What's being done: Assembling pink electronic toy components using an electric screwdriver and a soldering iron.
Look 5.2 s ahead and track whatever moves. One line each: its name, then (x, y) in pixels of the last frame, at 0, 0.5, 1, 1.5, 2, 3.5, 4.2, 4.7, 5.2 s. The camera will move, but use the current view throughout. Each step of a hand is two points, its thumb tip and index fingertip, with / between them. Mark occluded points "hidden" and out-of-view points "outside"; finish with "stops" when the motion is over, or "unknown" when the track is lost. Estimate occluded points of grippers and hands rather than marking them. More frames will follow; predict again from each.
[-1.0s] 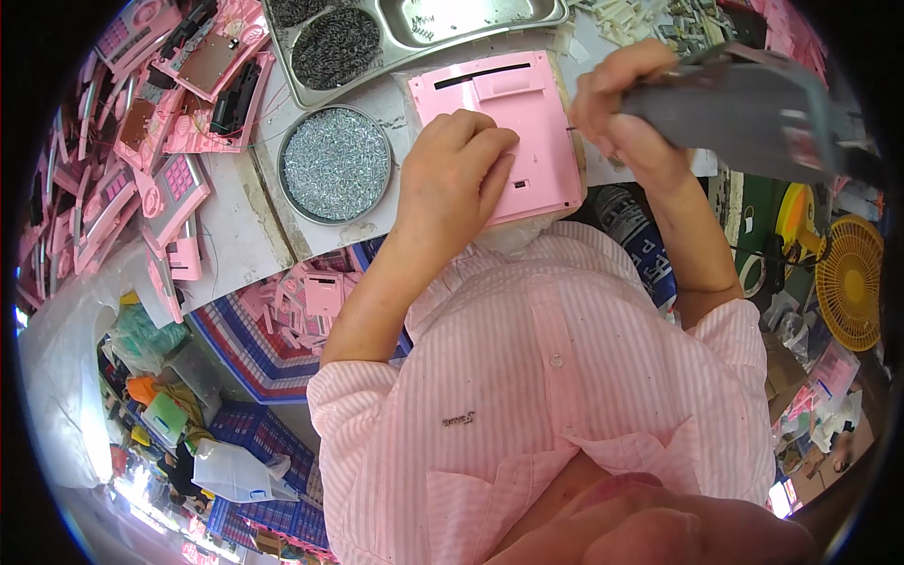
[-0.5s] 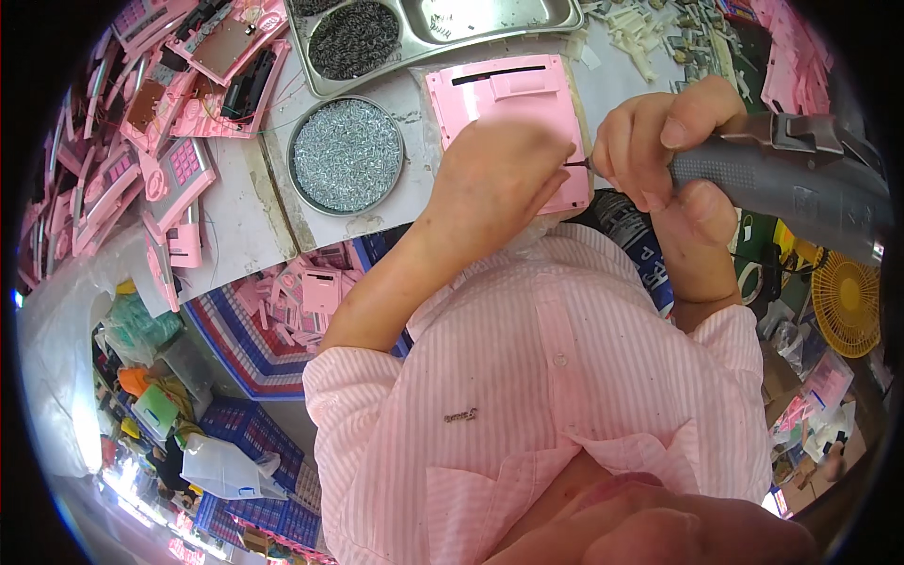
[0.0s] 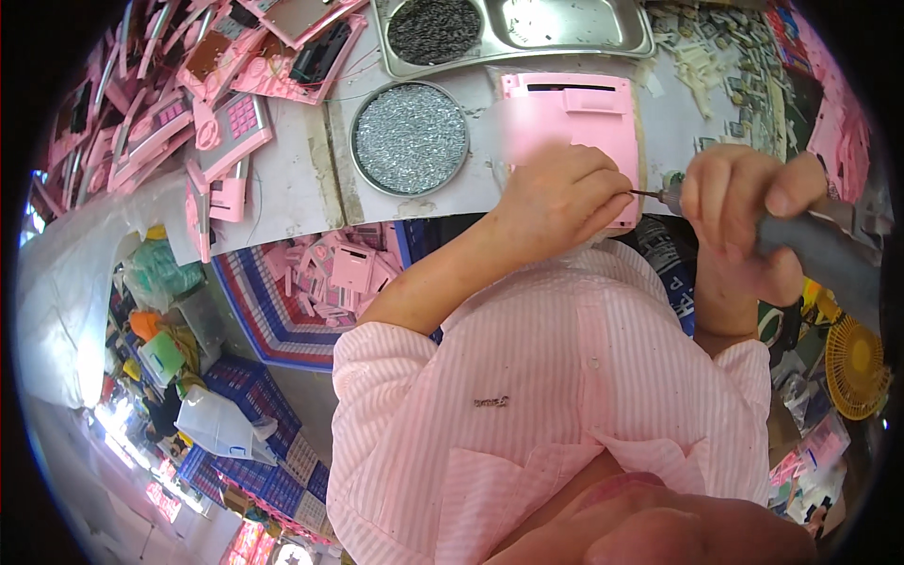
gray electric screwdriver: (805, 246) (814, 203) (759, 74) (788, 124) (671, 4) (616, 95) (616, 127) (641, 309) (847, 293)
pink plastic toy casing: (572, 138) (572, 138) (572, 138) (572, 138) (572, 138) (572, 138) (572, 138) (572, 138) (585, 157)
left hand: (620, 200)/(624, 189) (519, 148)/(509, 133) (428, 129)/(416, 131) (560, 161)/(556, 153) (445, 134)/(437, 119) (431, 122)/(423, 123) (515, 180)/(517, 163) (452, 160)/(463, 132) (597, 115)/(599, 62)
right hand: (780, 289)/(776, 203) (790, 218)/(779, 148) (659, 55)/(671, 49) (751, 182)/(707, 85) (559, 33)/(562, 7) (477, 143)/(504, 113) (543, 189)/(522, 130) (517, 284)/(530, 267) (859, 272)/(857, 197)

